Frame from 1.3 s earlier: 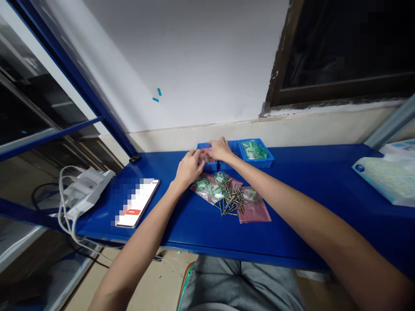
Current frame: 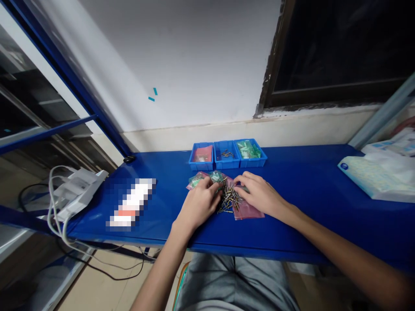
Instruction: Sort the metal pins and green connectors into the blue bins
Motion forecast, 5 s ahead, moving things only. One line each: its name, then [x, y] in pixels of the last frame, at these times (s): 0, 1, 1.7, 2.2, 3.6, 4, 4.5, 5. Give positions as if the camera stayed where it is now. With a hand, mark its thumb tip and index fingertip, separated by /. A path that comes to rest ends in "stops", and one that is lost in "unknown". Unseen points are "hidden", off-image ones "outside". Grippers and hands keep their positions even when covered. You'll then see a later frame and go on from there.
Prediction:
left hand: [220, 192]/[222, 187] [215, 190]/[216, 190] [214, 190]/[215, 189] [214, 190]/[215, 189] [220, 189]/[221, 190] [230, 184]/[227, 187] [220, 179]/[222, 175] [221, 181]/[224, 180]
right hand: [236, 186]/[235, 186] [251, 196]/[247, 198] [249, 199]/[245, 199] [248, 197]/[244, 197] [236, 174]/[228, 173] [231, 168]/[225, 168] [226, 179]/[224, 183] [225, 177]/[224, 180]

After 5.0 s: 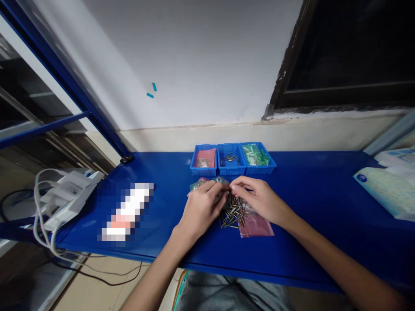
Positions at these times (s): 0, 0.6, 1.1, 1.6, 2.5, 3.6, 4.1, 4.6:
left hand: [227, 193]/[229, 191] [228, 189]/[227, 184] [214, 193]/[215, 191] [219, 199]/[223, 200] [224, 184]/[226, 182] [231, 186]/[232, 181] [228, 184]/[227, 185] [230, 185]/[229, 184]
right hand: [232, 189]/[230, 191] [231, 189]/[229, 194] [252, 175]/[246, 172] unknown

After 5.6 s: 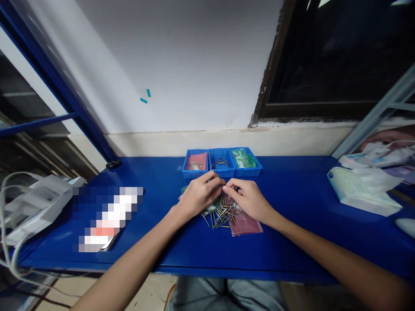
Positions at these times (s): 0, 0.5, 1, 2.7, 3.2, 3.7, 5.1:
left hand: [222, 186]/[225, 185] [226, 184]/[228, 183] [222, 184]/[225, 183] [200, 189]/[205, 183] unknown
right hand: [224, 186]/[228, 196] [226, 186]/[224, 187] [226, 184]/[227, 190] unknown

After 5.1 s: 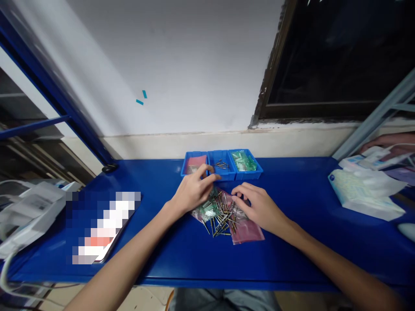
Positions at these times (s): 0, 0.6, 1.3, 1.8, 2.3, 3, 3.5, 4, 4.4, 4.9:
metal pin: hidden hidden [228, 195] [235, 181] [228, 191] [226, 188] [218, 185] [224, 188] hidden hidden
left hand: [211, 181]/[219, 176] [210, 186]/[220, 181] [215, 188]/[221, 179] [217, 186]/[222, 174] [227, 196]/[223, 197] [220, 189]/[225, 183] [218, 188]/[219, 184] [224, 188]/[221, 188] [221, 189]/[224, 177] [225, 189]/[225, 180]
right hand: [234, 195]/[233, 197] [225, 197]/[227, 195] [230, 195]/[227, 200] [232, 183]/[235, 185] [229, 188]/[233, 189] [232, 189]/[231, 195] [231, 188]/[232, 186] [229, 190]/[228, 193] [228, 191]/[228, 196] [226, 193]/[227, 183]

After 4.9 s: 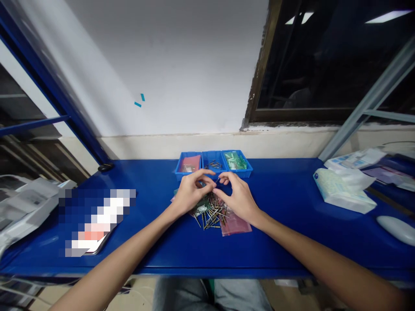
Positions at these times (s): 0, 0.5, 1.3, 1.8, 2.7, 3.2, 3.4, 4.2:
small clear bag of green connectors: hidden hidden [206, 189] hidden hidden [204, 177] [210, 180] [214, 176]
left hand: [215, 183]/[215, 176] [212, 185]/[215, 172] [201, 179]/[207, 175] [210, 188]/[205, 184] [209, 187]/[206, 186] [201, 173]/[202, 174] [205, 174]/[205, 176] [208, 182]/[216, 178]
right hand: [216, 188]/[218, 179] [219, 184]/[216, 187] [217, 186]/[214, 189] [217, 188]/[213, 193] [217, 188]/[215, 192] [216, 186]/[214, 180] [215, 185]/[215, 186] [220, 179]/[222, 189]

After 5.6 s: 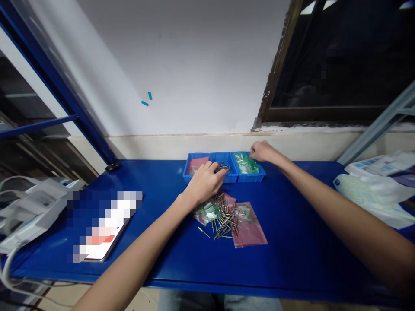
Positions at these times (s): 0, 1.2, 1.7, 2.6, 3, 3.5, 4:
pink zip bag of parts: [248, 225] [248, 225] [248, 225] [247, 226] [249, 224] [250, 222] [253, 215]
left hand: [224, 177]/[227, 172] [204, 233]/[203, 220] [209, 226]/[206, 222] [241, 209]/[241, 206] [239, 208]/[240, 208] [241, 207]/[241, 205] [246, 218]/[243, 209]
right hand: [253, 158]/[253, 159] [241, 220]/[237, 200] [241, 214]/[239, 205] [250, 209]/[249, 208] [251, 202]/[253, 201] [249, 207]/[255, 205] [249, 208]/[253, 200]

